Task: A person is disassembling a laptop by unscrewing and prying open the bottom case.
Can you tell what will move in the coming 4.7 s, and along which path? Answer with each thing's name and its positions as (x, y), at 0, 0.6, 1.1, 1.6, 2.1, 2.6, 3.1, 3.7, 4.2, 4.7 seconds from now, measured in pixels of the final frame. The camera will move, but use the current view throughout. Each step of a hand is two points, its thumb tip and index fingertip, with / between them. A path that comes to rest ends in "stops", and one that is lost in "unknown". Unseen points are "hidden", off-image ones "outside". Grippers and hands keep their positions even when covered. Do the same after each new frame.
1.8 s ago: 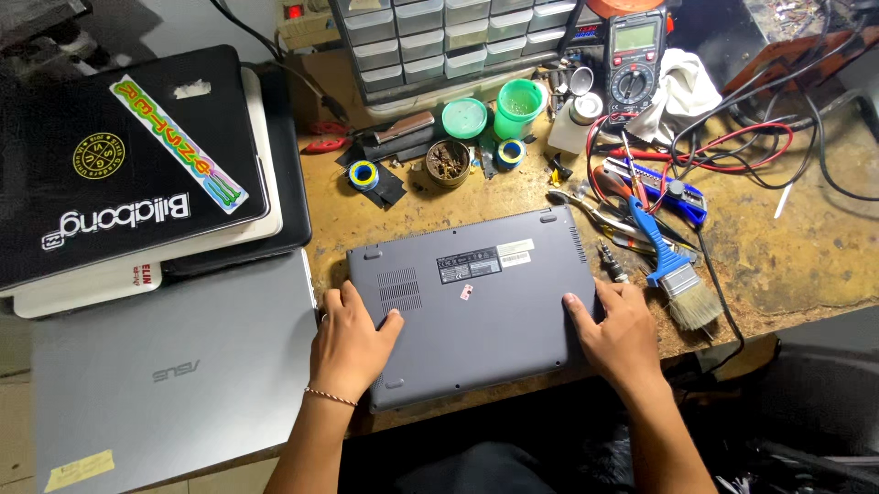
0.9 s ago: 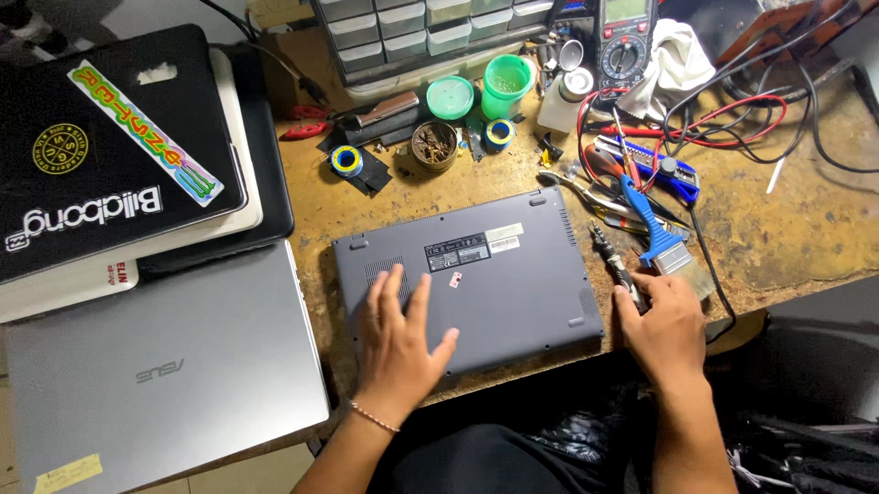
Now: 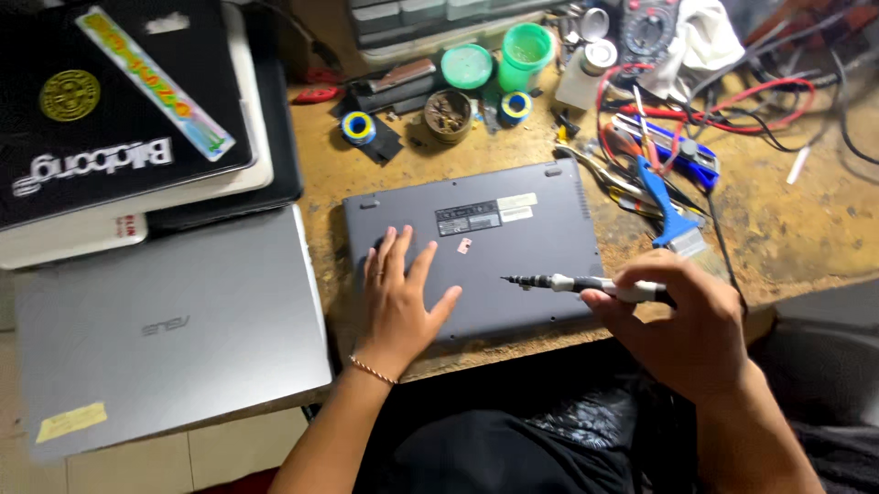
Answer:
black and silver precision screwdriver: (597, 287) (363, 170) (340, 174) (330, 187) (329, 190) (327, 189) (327, 188) (331, 180) (342, 161) (484, 150)
left hand: (455, 289)/(434, 247) (376, 239)/(346, 208) (366, 234)/(342, 210) (363, 234)/(339, 207) (363, 236)/(340, 209) (363, 235)/(338, 205) (364, 234)/(339, 204) (345, 215)/(345, 204) (345, 209)/(343, 203) (327, 220)/(326, 213)
right hand: (587, 295)/(623, 282) (359, 182)/(369, 159) (334, 175)/(347, 166) (343, 175)/(364, 175) (323, 180)/(350, 165) (346, 168)/(330, 151) (326, 169)/(306, 149) (331, 180)/(313, 144) (337, 171)/(347, 148) (478, 163)/(490, 138)

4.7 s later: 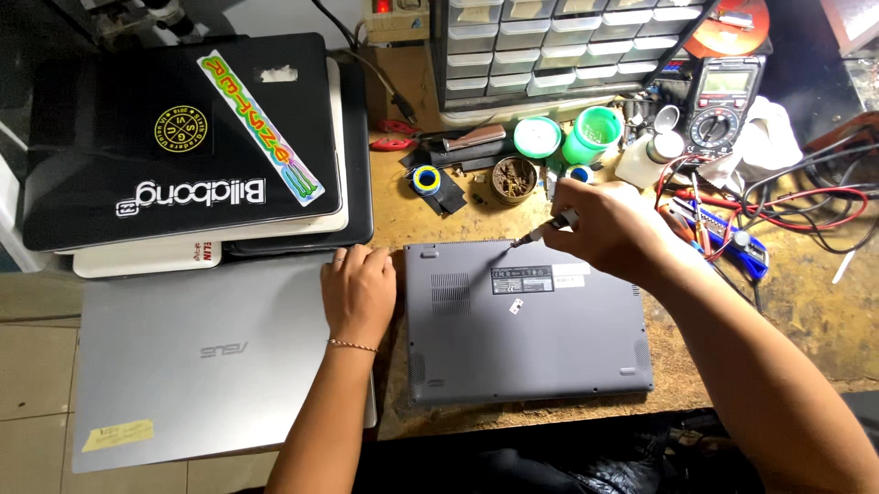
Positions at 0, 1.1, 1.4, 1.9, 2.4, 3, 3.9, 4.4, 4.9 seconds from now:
black and silver precision screwdriver: (552, 225) (528, 235) (522, 238) (535, 229) (535, 227) (539, 228) (575, 223) (689, 228) (684, 228)
left hand: (384, 263)/(384, 256) (388, 270)/(384, 267) (387, 268)/(382, 266) (386, 271)/(380, 271) (393, 267)/(392, 259) (511, 257)/(507, 239) (512, 250)/(511, 247) stops
right hand: (545, 237)/(559, 215) (537, 224)/(569, 231) (535, 242)/(535, 242) (550, 236)/(515, 200) (552, 235)/(516, 200) (542, 231)/(529, 194) (570, 234)/(583, 215) (682, 236)/(706, 220) (676, 233)/(696, 220)

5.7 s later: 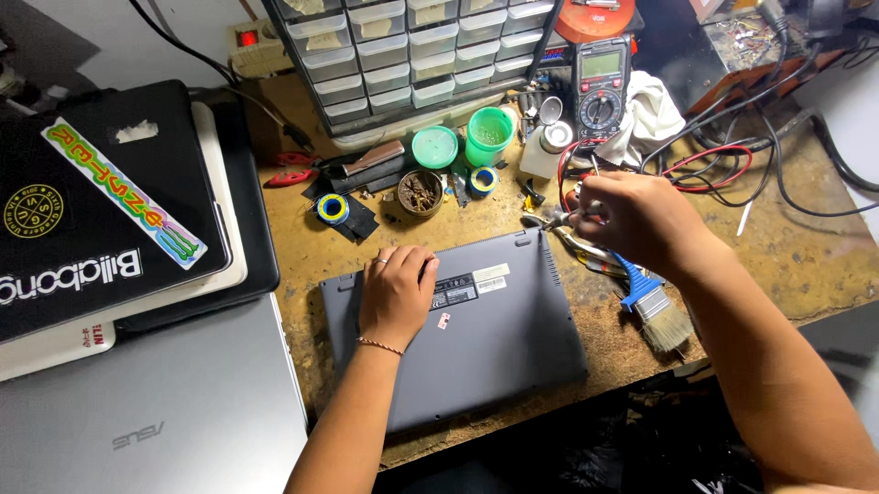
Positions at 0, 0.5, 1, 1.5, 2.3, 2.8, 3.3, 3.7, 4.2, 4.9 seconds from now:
black and silver precision screwdriver: (577, 215) (561, 223) (570, 215) (571, 211) (579, 214) (587, 217) (529, 253) (626, 316) (627, 319) (605, 325)
left hand: (434, 263)/(430, 262) (435, 264)/(430, 262) (436, 263)/(430, 261) (436, 262)/(432, 260) (439, 267)/(431, 264) (439, 270)/(438, 269) (451, 276)/(453, 274) stops
right hand: (580, 225)/(587, 209) (582, 224)/(569, 222) (585, 223)/(556, 178) (582, 221)/(564, 179) (582, 227)/(583, 189) (588, 227)/(598, 210) (533, 263)/(538, 242) (628, 325)/(652, 317) (634, 322)/(649, 315) (615, 335)/(604, 334)

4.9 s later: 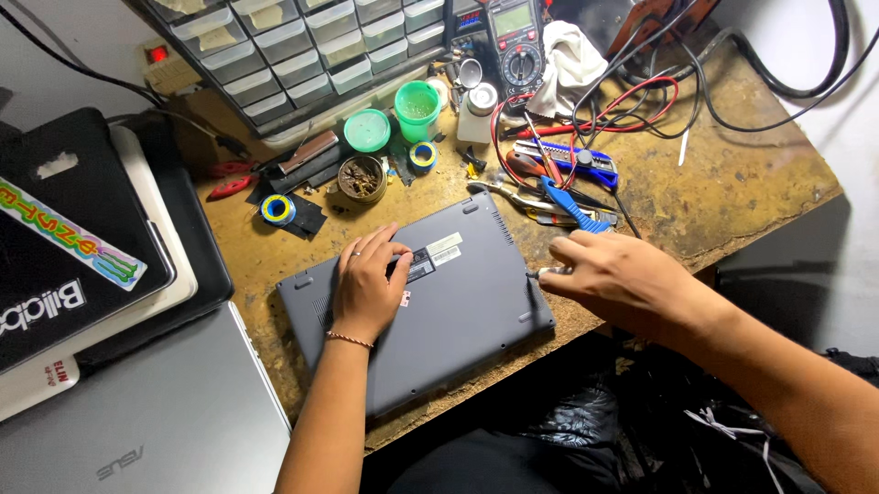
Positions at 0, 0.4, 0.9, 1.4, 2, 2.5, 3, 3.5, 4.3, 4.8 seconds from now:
black and silver precision screwdriver: (555, 272) (540, 272) (550, 267) (541, 271) (540, 270) (534, 276) (539, 273) (561, 268) stops
left hand: (410, 256)/(406, 255) (409, 255)/(405, 255) (408, 254)/(404, 254) (408, 255)/(405, 255) (408, 255)/(404, 255) (409, 257)/(405, 256) (408, 256)/(404, 255) (266, 317)/(264, 317) (271, 327)/(263, 310) (457, 338)/(455, 320)
right hand: (565, 279)/(555, 280) (562, 278)/(558, 272) (558, 279)/(571, 263) (572, 262)/(576, 260) (560, 275)/(550, 282) (566, 273)/(536, 271) (562, 273)/(535, 261) (560, 286)/(551, 239) (576, 283)/(541, 228) (578, 288)/(545, 239)

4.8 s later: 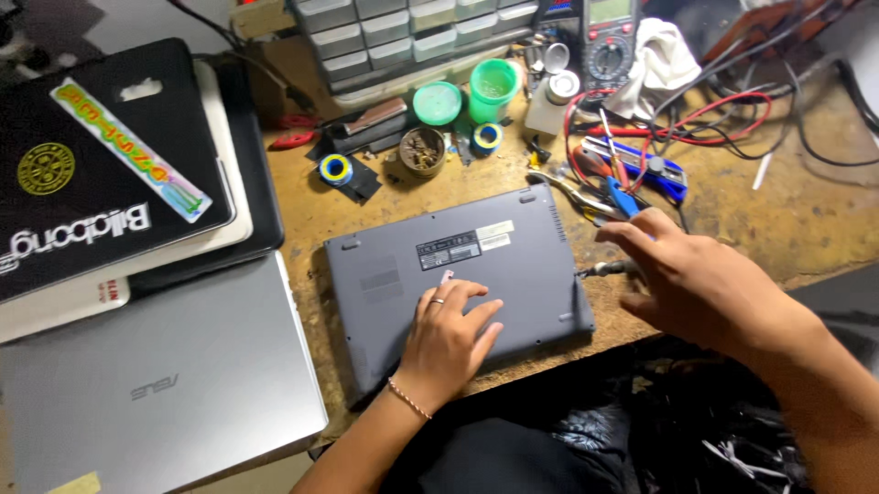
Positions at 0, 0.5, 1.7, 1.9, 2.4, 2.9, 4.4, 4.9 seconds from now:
black and silver precision screwdriver: (618, 268) (624, 271) (657, 331) (658, 333) (652, 331) (627, 332) (652, 320) (659, 321)
dark grey upside-down laptop: (457, 288) (457, 288) (457, 288) (457, 288) (457, 288) (457, 288) (479, 281) (480, 282)
left hand: (495, 326)/(496, 307) (560, 291)/(563, 267) (312, 262)/(314, 251) (314, 263)/(316, 252) (316, 265)/(319, 254) (433, 288)/(435, 269) (589, 330)/(591, 300) (606, 328)/(609, 310)
right hand: (633, 296)/(607, 242) (629, 283)/(616, 244) (662, 339)/(683, 338) (661, 340)/(686, 343) (662, 341)/(681, 343) (634, 343)/(665, 352) (663, 328)/(652, 292) (669, 329)/(671, 311)

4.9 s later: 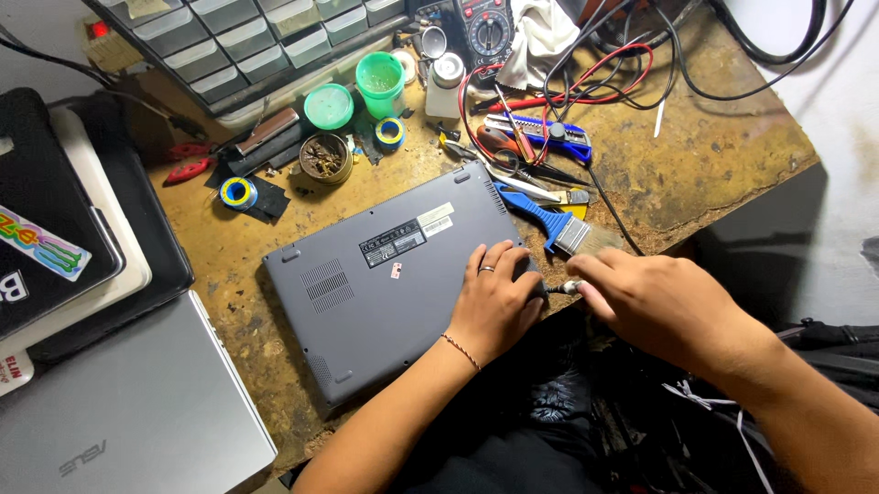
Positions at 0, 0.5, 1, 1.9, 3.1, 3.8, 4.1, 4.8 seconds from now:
black and silver precision screwdriver: (573, 287) (587, 288) (525, 321) (514, 316) (509, 319) (521, 311) stops
left hand: (537, 301)/(536, 284) (538, 302)/(535, 285) (369, 268)/(376, 259) (257, 277)/(256, 280) (248, 299)/(244, 282) (264, 286)/(267, 286) (241, 293)/(239, 300) (354, 323)/(353, 320)
right hand: (583, 293)/(582, 274) (599, 299)/(606, 283) (542, 334)/(549, 329) (525, 321)/(546, 318) (554, 339)/(505, 312) (536, 330)/(519, 286) (534, 326)/(530, 287) (531, 336)/(516, 282)

